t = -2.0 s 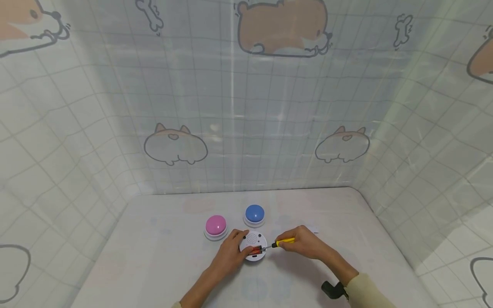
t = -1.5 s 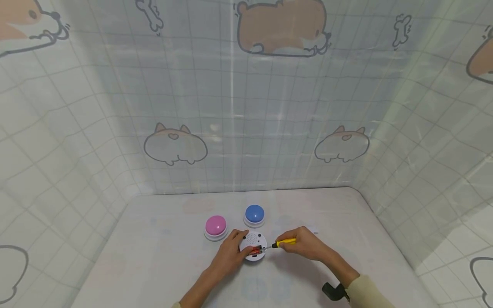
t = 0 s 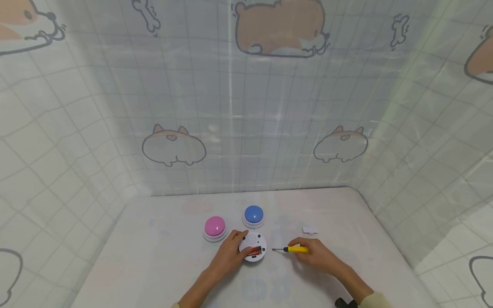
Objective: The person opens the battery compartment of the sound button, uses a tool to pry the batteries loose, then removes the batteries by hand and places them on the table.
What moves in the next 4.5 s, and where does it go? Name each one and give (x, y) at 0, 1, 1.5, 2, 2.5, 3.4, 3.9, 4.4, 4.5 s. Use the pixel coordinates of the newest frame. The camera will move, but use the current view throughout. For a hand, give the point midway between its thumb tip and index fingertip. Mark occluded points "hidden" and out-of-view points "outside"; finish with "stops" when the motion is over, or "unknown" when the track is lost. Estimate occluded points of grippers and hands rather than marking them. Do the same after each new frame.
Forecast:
red battery: (256, 250) (256, 250) (256, 250) (256, 250) (256, 250) (256, 247) (266, 244) (294, 240) (301, 241)
right hand: (285, 254) (288, 262) (288, 263) (272, 248) (256, 250) (253, 250) (265, 246) (295, 243) (300, 243)

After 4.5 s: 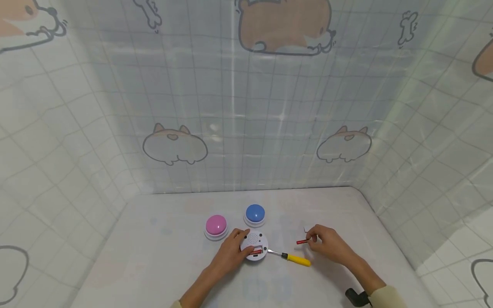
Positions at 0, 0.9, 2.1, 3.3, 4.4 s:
red battery: (303, 242) (335, 241) hidden (338, 241) (338, 241)
right hand: (302, 244) (335, 243) (310, 234) (256, 249) (250, 258)

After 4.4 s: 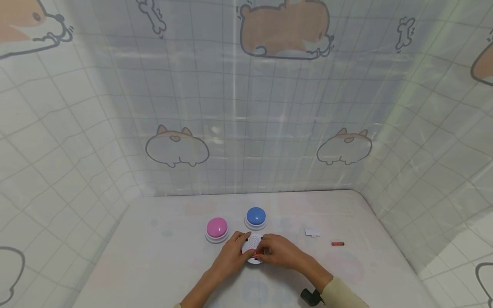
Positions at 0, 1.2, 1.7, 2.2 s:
white round sound button: (254, 249) (200, 270) (176, 264) (171, 263)
red battery: (258, 255) (321, 254) (339, 257) (341, 257)
left hand: (246, 244) (191, 266) (164, 263) (159, 260)
right hand: (250, 260) (319, 258) (336, 261) (340, 261)

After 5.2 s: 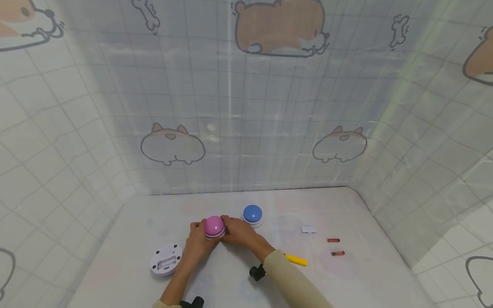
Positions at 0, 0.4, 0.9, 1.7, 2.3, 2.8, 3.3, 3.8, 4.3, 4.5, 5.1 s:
pink sound button: (214, 228) (221, 230) (235, 238) (253, 260) (255, 260) (257, 257) (259, 249) (259, 252) (259, 248) stops
left hand: (204, 230) (211, 232) (227, 241) (245, 265) (246, 265) (246, 259) (242, 251) stops
right hand: (212, 230) (219, 233) (234, 243) (252, 267) (253, 268) (258, 261) (259, 255) (260, 251) (259, 247) (257, 245) (257, 243)

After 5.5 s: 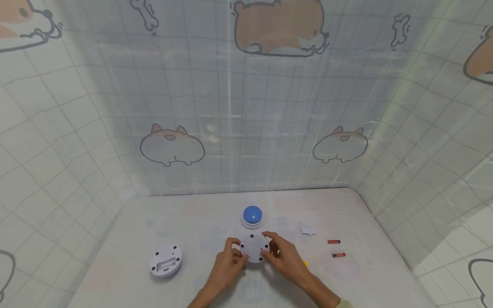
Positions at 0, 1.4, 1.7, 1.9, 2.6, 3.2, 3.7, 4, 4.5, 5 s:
right hand: (255, 245) (251, 252) (251, 252) (250, 252) (245, 255) (244, 256) (246, 256) (247, 254) (251, 254) (249, 258)

